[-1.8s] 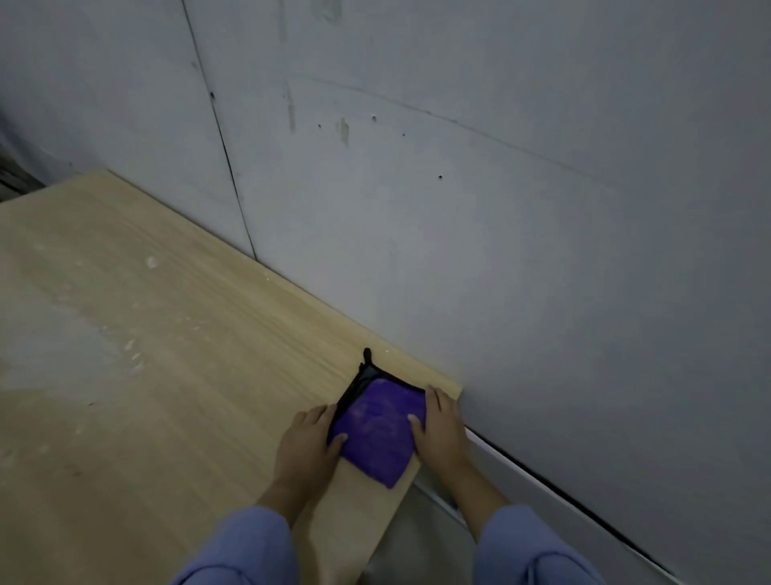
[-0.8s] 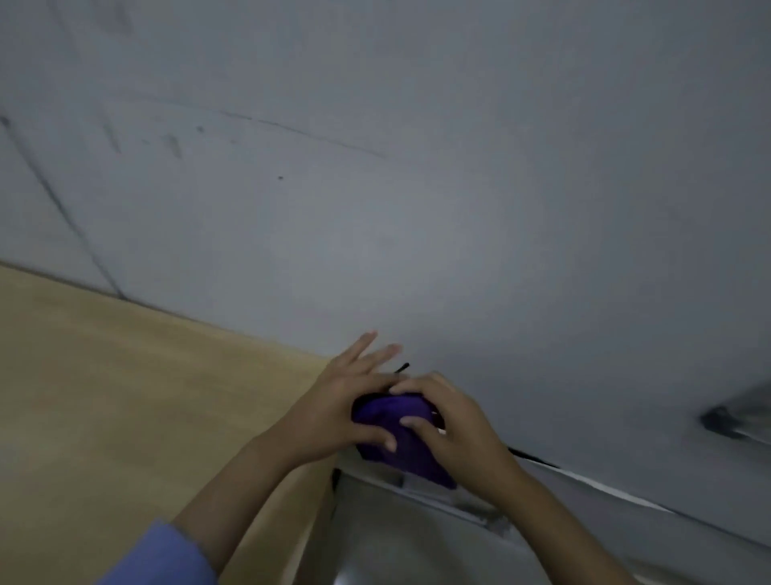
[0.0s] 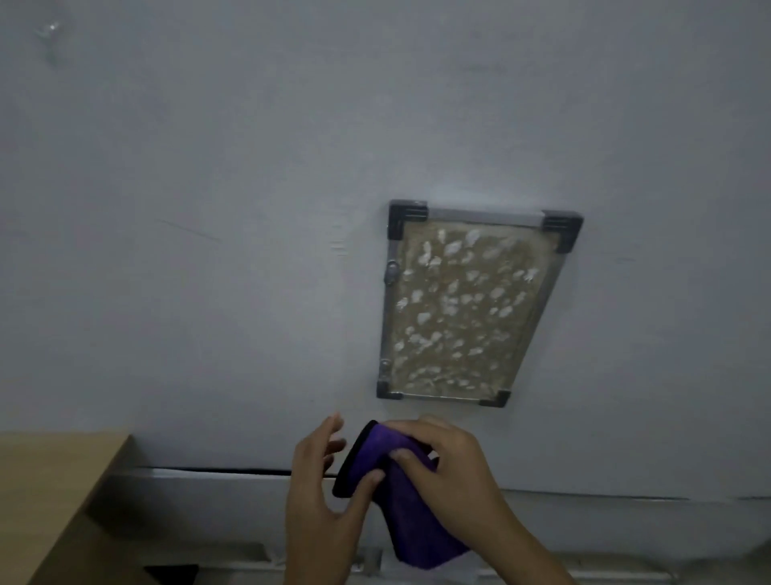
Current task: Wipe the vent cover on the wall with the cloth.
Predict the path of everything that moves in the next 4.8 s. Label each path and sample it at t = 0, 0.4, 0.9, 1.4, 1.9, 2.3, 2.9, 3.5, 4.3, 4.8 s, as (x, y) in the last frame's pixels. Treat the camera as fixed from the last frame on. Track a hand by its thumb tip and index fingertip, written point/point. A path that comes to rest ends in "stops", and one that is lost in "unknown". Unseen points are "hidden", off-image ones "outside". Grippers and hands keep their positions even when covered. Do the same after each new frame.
purple cloth with black trim: (400, 492) (399, 434) (400, 373) (429, 287) (435, 292) (423, 284) (407, 283) (409, 280) (398, 285) (405, 295)
left hand: (383, 467)/(346, 416) (416, 424)/(347, 361) (405, 362)/(341, 325) (431, 288)/(408, 252) (433, 292)/(457, 263) (417, 279)/(421, 251) (412, 274)/(411, 247) (414, 278)/(420, 253) (409, 285)/(420, 270) (418, 298)/(431, 282)
right hand: (393, 447)/(371, 427) (372, 383)/(359, 376) (411, 339)/(389, 320) (564, 246)/(562, 220) (541, 251)/(553, 222) (545, 253)/(553, 224) (544, 252)/(553, 224) (544, 250)/(556, 209) stops

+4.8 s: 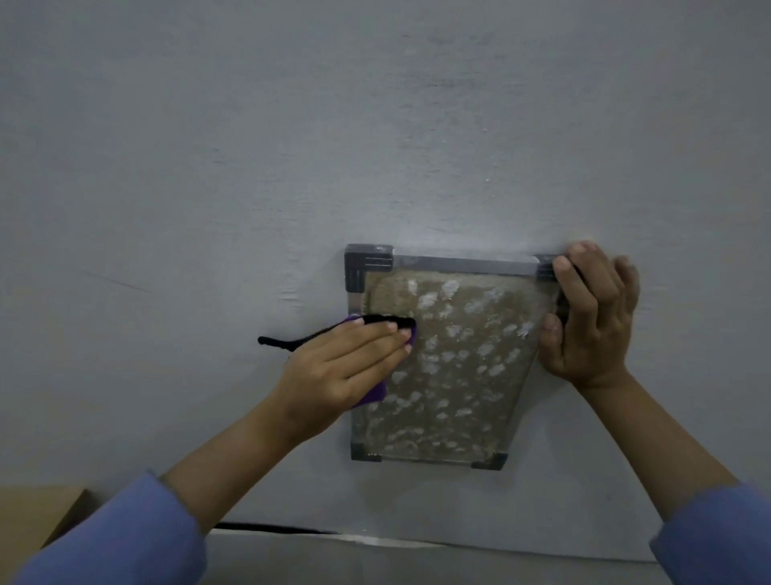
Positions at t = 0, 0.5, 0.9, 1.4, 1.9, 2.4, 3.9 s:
purple cloth with black trim: (371, 356) (367, 355) (375, 343) (369, 341) (367, 352) (367, 347) (340, 401)
left hand: (389, 358)/(405, 339) (383, 356)/(404, 341) (393, 344)/(410, 326) (388, 340)/(408, 319) (389, 350)/(406, 327) (384, 340)/(399, 320) (358, 393)/(375, 369)

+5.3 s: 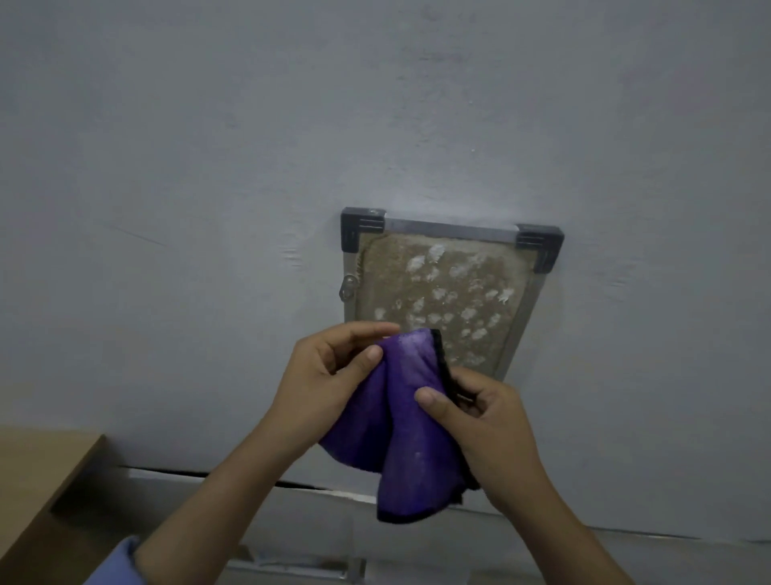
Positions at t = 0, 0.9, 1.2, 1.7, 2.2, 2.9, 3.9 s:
purple cloth with black trim: (404, 422) (479, 304) (472, 303) (485, 295) (482, 277) (485, 274) (481, 270)
left hand: (382, 348)/(400, 329) (354, 323)/(368, 213) (356, 324)/(370, 215) (342, 321)/(367, 215) (342, 321)/(367, 216) (344, 319)/(367, 216) (351, 321)/(367, 216)
right hand: (411, 389)/(407, 366) (432, 290)/(461, 253) (444, 289)/(451, 251) (454, 279)/(440, 241) (429, 275)/(423, 240) (442, 271)/(419, 242) (425, 263)/(409, 240)

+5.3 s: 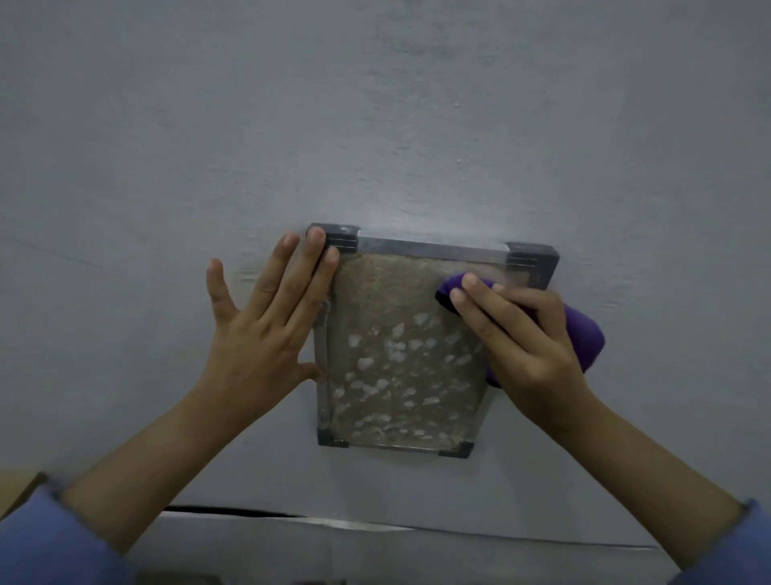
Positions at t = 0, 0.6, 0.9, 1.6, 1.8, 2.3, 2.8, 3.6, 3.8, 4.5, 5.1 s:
purple cloth with black trim: (528, 326) (529, 350) (547, 337) (525, 376) (518, 410) (524, 399) (513, 423) (491, 428) (492, 418) (498, 402) (496, 399)
left hand: (325, 369)/(324, 242) (317, 373)/(321, 246) (321, 382)/(321, 260) (319, 394)/(319, 265) (323, 396)/(319, 266) (325, 393)/(318, 267) (323, 395)/(318, 268) (318, 394)/(321, 267) (315, 396)/(320, 268) (323, 391)/(313, 273) (323, 404)/(318, 296)
right hand: (476, 315)/(470, 282) (483, 339)/(475, 309) (515, 302)/(517, 269) (493, 356)/(493, 329) (492, 378)/(486, 349) (500, 367)/(497, 337) (492, 392)/(488, 365) (467, 422)/(459, 390) (483, 388)/(480, 357) (473, 390)/(466, 362) (481, 376)/(469, 352)

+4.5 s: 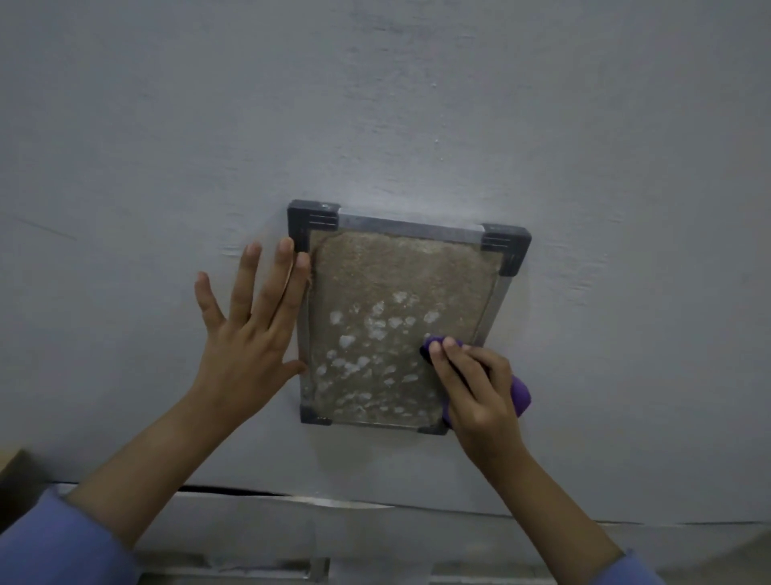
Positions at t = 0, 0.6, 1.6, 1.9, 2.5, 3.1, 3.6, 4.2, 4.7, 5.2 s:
purple cloth with black trim: (475, 380) (472, 377) (471, 353) (451, 395) (476, 359) (485, 362) (500, 325) (476, 418) (471, 420) (462, 434)
left hand: (306, 368)/(297, 250) (307, 382)/(302, 274) (304, 381)/(304, 278) (306, 381)/(303, 277) (311, 380)/(307, 277) (311, 382)/(306, 279) (312, 380)/(303, 279) (301, 407)/(300, 308) (311, 402)/(301, 308) (309, 403)/(300, 311)
right hand: (452, 369)/(445, 342) (459, 355)/(448, 332) (446, 332)/(442, 306) (443, 359)/(436, 338) (456, 322)/(451, 300) (458, 339)/(458, 312) (476, 298)/(474, 268) (455, 411)/(444, 387) (449, 406)/(449, 380) (452, 408)/(451, 383)

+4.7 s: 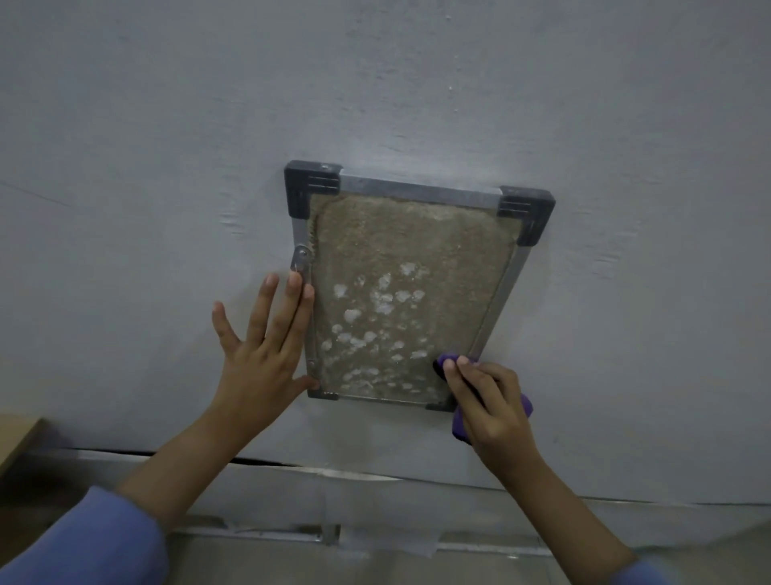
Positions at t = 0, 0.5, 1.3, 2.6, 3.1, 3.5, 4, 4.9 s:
purple cloth with black trim: (481, 398) (472, 412) (449, 453) (431, 427) (430, 390) (431, 395) (437, 386) (434, 399)
right hand: (458, 384)/(458, 357) (461, 386)/(461, 360) (444, 422)/(440, 398) (416, 414)/(405, 391) (427, 380)/(419, 352) (436, 368)/(430, 342) (433, 365)/(430, 336) (439, 375)/(434, 348)

